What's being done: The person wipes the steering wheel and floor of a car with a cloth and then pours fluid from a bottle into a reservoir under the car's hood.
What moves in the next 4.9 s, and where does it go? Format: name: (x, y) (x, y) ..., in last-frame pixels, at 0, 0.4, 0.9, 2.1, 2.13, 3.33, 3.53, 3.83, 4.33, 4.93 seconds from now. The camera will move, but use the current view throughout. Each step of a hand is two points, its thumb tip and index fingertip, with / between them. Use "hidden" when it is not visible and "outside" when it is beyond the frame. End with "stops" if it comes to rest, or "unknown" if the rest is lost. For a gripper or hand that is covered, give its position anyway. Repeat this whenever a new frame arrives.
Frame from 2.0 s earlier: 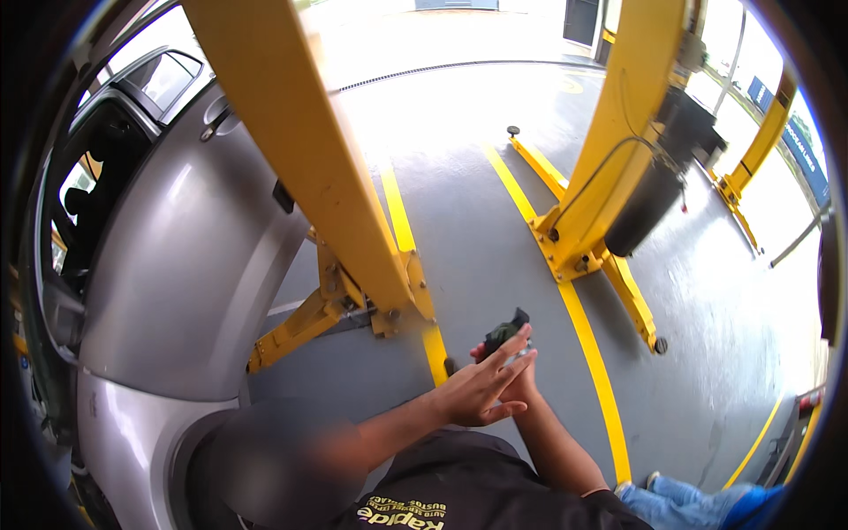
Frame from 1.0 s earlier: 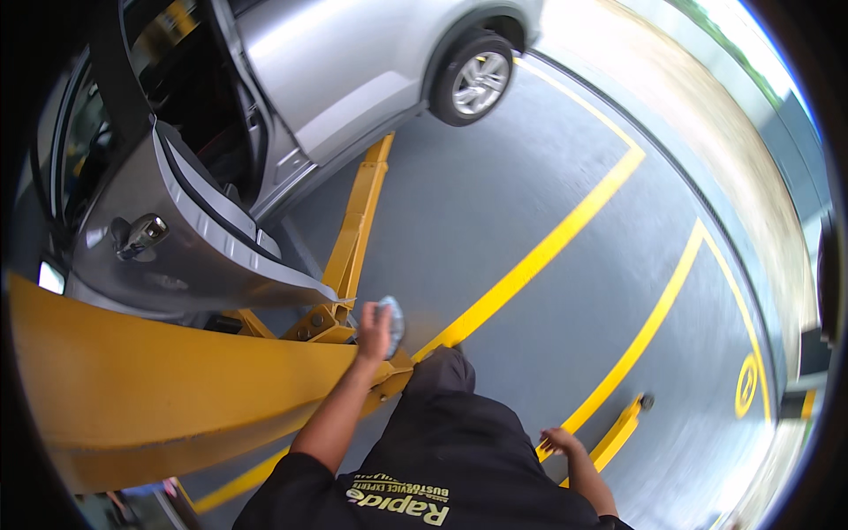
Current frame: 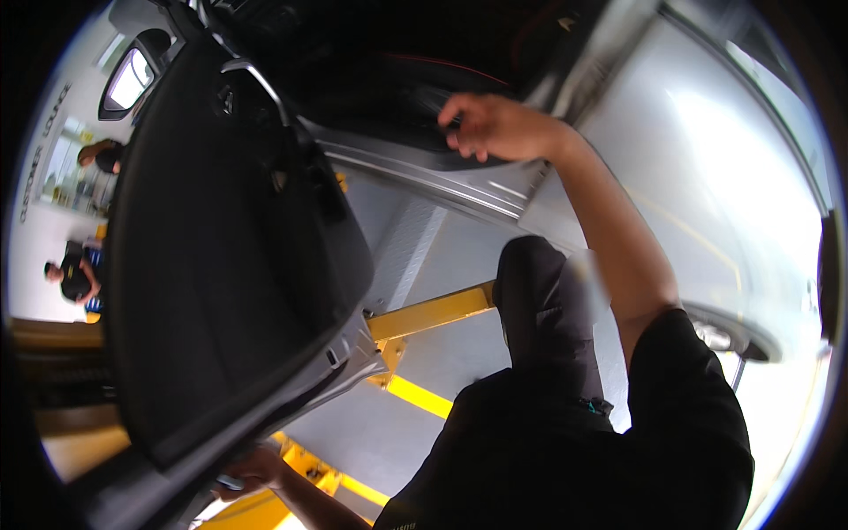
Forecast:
light blue cloth: (232, 482) (279, 491) (338, 496) (270, 54) (273, 55) (352, 33) (343, 62) (357, 64) (387, 38) (377, 59)
silver car door with black inner panel: (225, 265) (270, 255) (268, 235) (227, 134) stops
left hand: (226, 469)/(211, 467) (279, 486)/(273, 486) (297, 485)/(299, 486) (266, 46)/(261, 55) (269, 47)/(265, 56) (342, 23)/(327, 29) (333, 51)/(324, 57) (343, 53)/(336, 61) (379, 26)/(370, 31) (364, 47)/(359, 54)
right hand: (459, 153)/(453, 139) (396, 99)/(395, 96) (471, 149)/(482, 151) (451, 31)/(460, 31) (454, 29)/(463, 30) outside outside outside stops

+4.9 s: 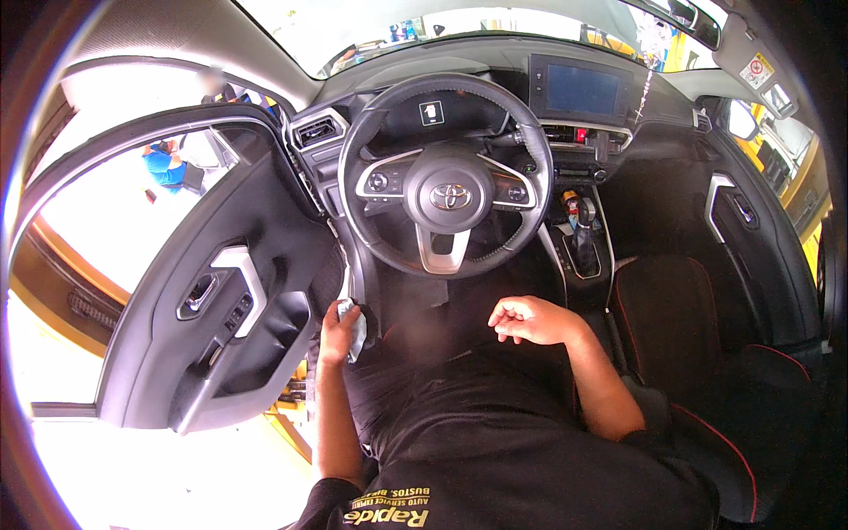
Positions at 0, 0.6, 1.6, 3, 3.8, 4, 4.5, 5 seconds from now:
light blue cloth: (352, 329) (359, 326) (348, 325) (344, 314) (347, 318) (355, 313) (356, 308) (352, 314)
left hand: (356, 307)/(355, 304) (362, 306)/(359, 302) (347, 302)/(346, 301) (338, 305)/(350, 297) (341, 305)/(353, 302) (346, 300)/(358, 295) (359, 299)/(362, 294) (354, 306)/(355, 301)

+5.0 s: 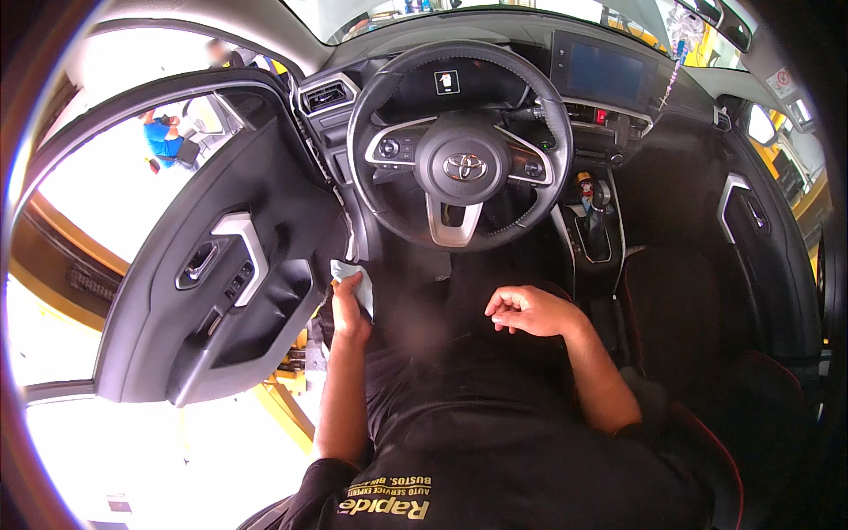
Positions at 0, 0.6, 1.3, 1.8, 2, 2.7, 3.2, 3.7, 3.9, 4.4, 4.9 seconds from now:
light blue cloth: (355, 285) (354, 279) (358, 284) (354, 282) (356, 280) (357, 281) (357, 280) (359, 285) (364, 285) (371, 263) (388, 238)
left hand: (358, 277)/(359, 272) (359, 274)/(356, 267) (361, 278)/(357, 270) (357, 275)/(354, 266) (360, 275)/(357, 267) (361, 278)/(357, 269) (359, 276)/(356, 267) (363, 281)/(361, 268) (369, 280)/(369, 269) (374, 262)/(375, 245) (401, 224)/(395, 210)

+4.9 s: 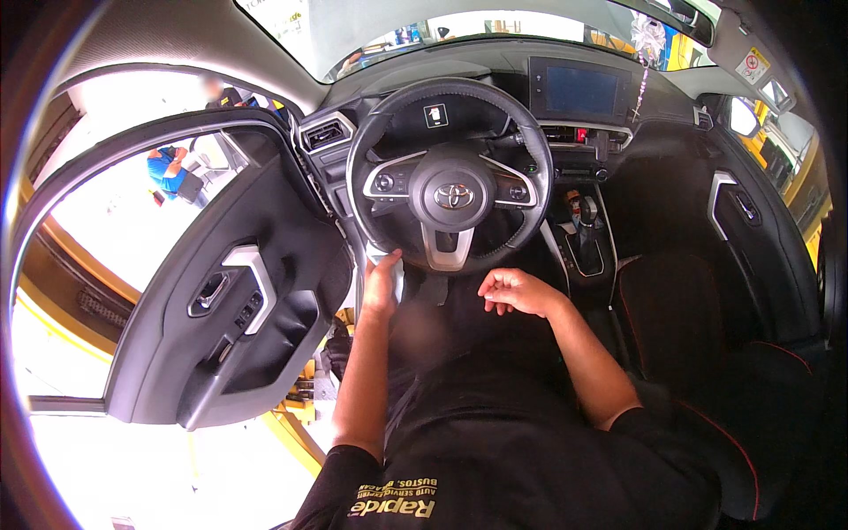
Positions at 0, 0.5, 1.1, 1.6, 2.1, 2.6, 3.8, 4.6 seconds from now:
light blue cloth: (386, 269) (381, 272) (380, 274) (366, 250) (371, 238) (373, 235) (372, 236) (368, 242)
left hand: (396, 255)/(391, 242) (383, 255)/(384, 241) (373, 249)/(381, 240) (364, 228)/(354, 221) (379, 219)/(361, 215) (380, 217)/(361, 209) stops
right hand: (486, 297)/(482, 298) (523, 262)/(525, 255) (527, 242)/(526, 242) (539, 212)/(549, 202) (501, 218)/(502, 209) (490, 239)/(491, 233) (531, 227)/(546, 217) (527, 227)/(543, 217)

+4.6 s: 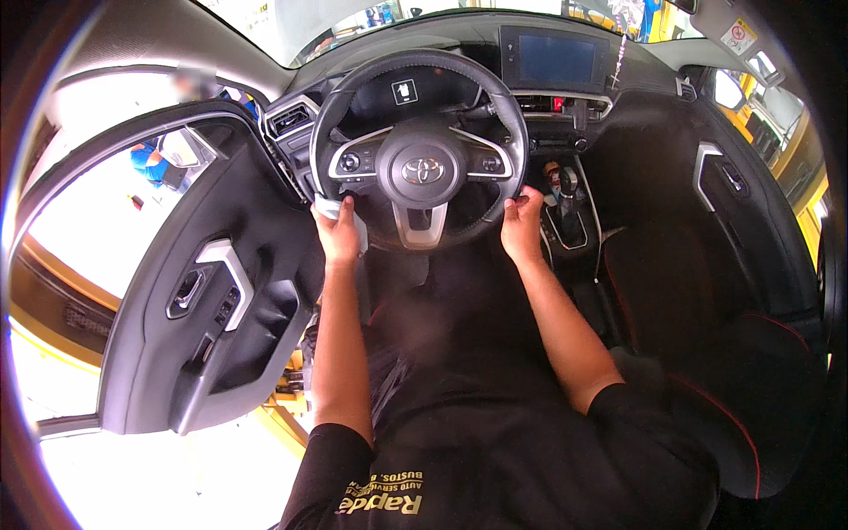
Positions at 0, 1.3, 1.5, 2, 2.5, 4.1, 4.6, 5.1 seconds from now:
right hand: (507, 198)/(523, 187) (516, 189)/(539, 167) (510, 181)/(533, 162) (511, 179)/(529, 162) (513, 178)/(527, 162) (516, 175)/(531, 162) (520, 175)/(533, 161) (485, 251)/(491, 235)

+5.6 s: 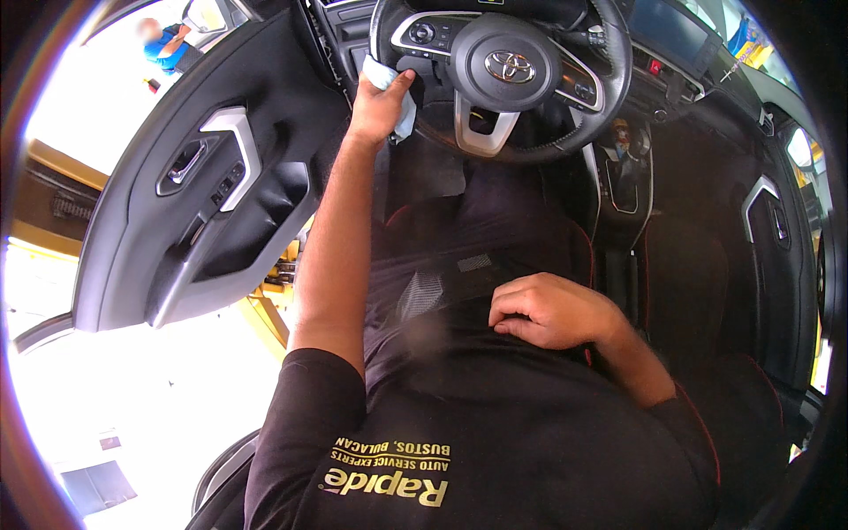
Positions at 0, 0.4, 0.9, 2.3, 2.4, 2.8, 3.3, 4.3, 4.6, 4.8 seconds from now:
light blue cloth: (391, 93) (390, 91) (386, 93) (388, 95) (387, 97) (389, 98) (390, 97) (384, 104) (359, 111) (356, 91)
left hand: (413, 73)/(401, 60) (413, 71)/(403, 60) (405, 73)/(397, 64) (407, 75)/(400, 64) (407, 76)/(400, 66) (409, 79)/(398, 61) (408, 75)/(397, 60) (403, 84)/(389, 79) (372, 88)/(364, 88) (371, 72)/(362, 75)
right hand: (501, 330)/(498, 326) (522, 291)/(511, 285) (529, 229)/(525, 221) (603, 118)/(590, 113) stops

